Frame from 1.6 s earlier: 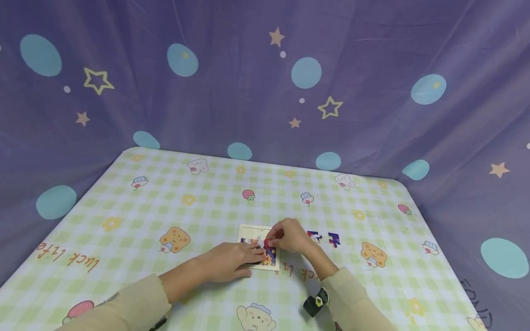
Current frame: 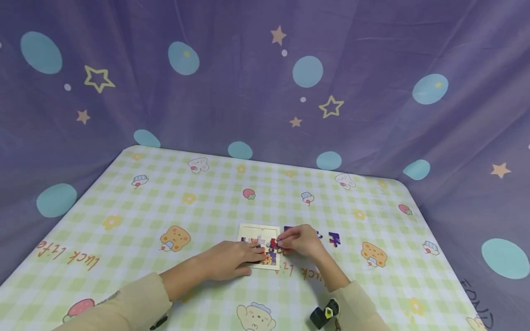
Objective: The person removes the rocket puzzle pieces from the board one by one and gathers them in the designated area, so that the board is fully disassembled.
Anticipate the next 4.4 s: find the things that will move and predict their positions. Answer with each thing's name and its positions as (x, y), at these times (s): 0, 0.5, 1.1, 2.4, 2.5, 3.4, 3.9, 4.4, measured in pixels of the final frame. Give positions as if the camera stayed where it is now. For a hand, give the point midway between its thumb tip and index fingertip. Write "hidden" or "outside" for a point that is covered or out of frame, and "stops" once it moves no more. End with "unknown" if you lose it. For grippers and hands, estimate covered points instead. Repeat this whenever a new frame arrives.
red and purple edge puzzle piece: (274, 246) (290, 247) (318, 251) (336, 255) stops
right hand: (272, 242) (289, 242) (316, 248) (335, 250) (335, 251) (299, 240) (273, 241) (259, 243)

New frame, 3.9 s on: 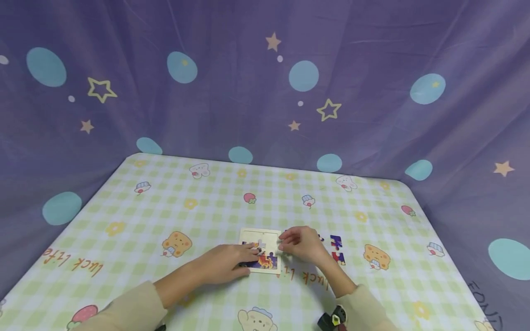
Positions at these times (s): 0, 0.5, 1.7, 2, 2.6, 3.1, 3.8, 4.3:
right hand: (274, 244) (260, 246) (256, 244) (255, 243) (253, 240) (255, 240) (256, 240) (265, 232)

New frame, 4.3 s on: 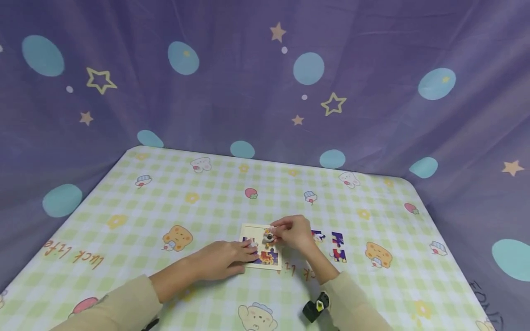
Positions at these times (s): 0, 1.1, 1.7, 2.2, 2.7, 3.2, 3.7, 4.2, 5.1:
orange and white center puzzle piece: (269, 238) (307, 242) (316, 247) (317, 250) stops
right hand: (266, 229) (305, 235) (311, 240) (313, 244) (313, 246) (313, 246) (312, 245) (301, 238) (259, 245)

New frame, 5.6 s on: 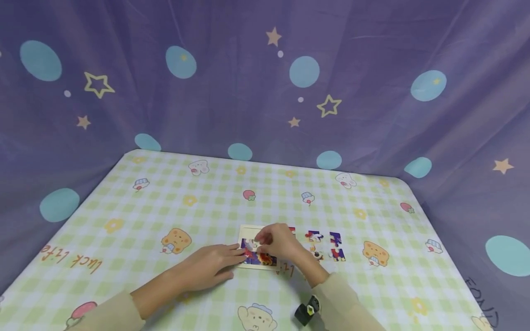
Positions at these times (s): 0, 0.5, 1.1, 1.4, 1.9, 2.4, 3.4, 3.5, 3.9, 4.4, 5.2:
purple and white puzzle piece: (248, 244) (247, 244) (247, 244) (246, 243) (247, 243) (247, 244) (272, 241) (277, 242) (291, 247) (290, 248) hidden
right hand: (250, 245) (245, 244) (243, 242) (242, 242) (243, 242) (244, 242) (271, 238) (276, 239) (288, 244) (287, 244) (270, 250)

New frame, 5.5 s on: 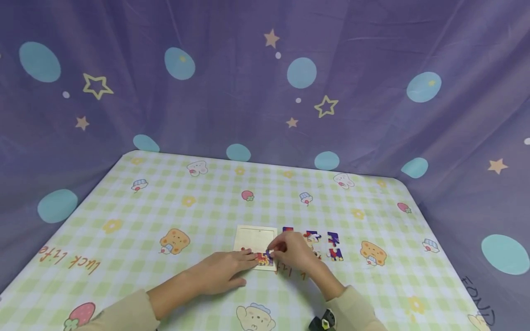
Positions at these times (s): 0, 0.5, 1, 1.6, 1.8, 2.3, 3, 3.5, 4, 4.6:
purple puzzle piece with orange flame: (268, 258) (267, 257) (266, 257) (269, 257) (276, 258) (303, 258) (333, 269) (343, 274) stops
right hand: (264, 252) (261, 251) (260, 251) (264, 250) (270, 250) (296, 250) (324, 261) (335, 267) (331, 266) (338, 260)

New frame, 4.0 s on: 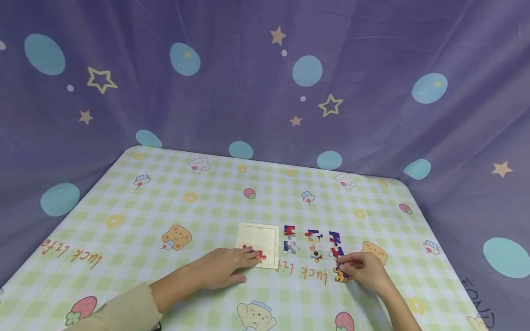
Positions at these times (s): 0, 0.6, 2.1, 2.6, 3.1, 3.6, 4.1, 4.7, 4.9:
purple puzzle piece with red-orange tip: (260, 255) (260, 255) (256, 256) (255, 255) (255, 254) (255, 254) (259, 252) (282, 253) (290, 255)
right hand: (332, 265) (339, 259) (260, 249) (253, 252) (253, 251) (251, 251) (255, 248) (279, 249) (288, 250)

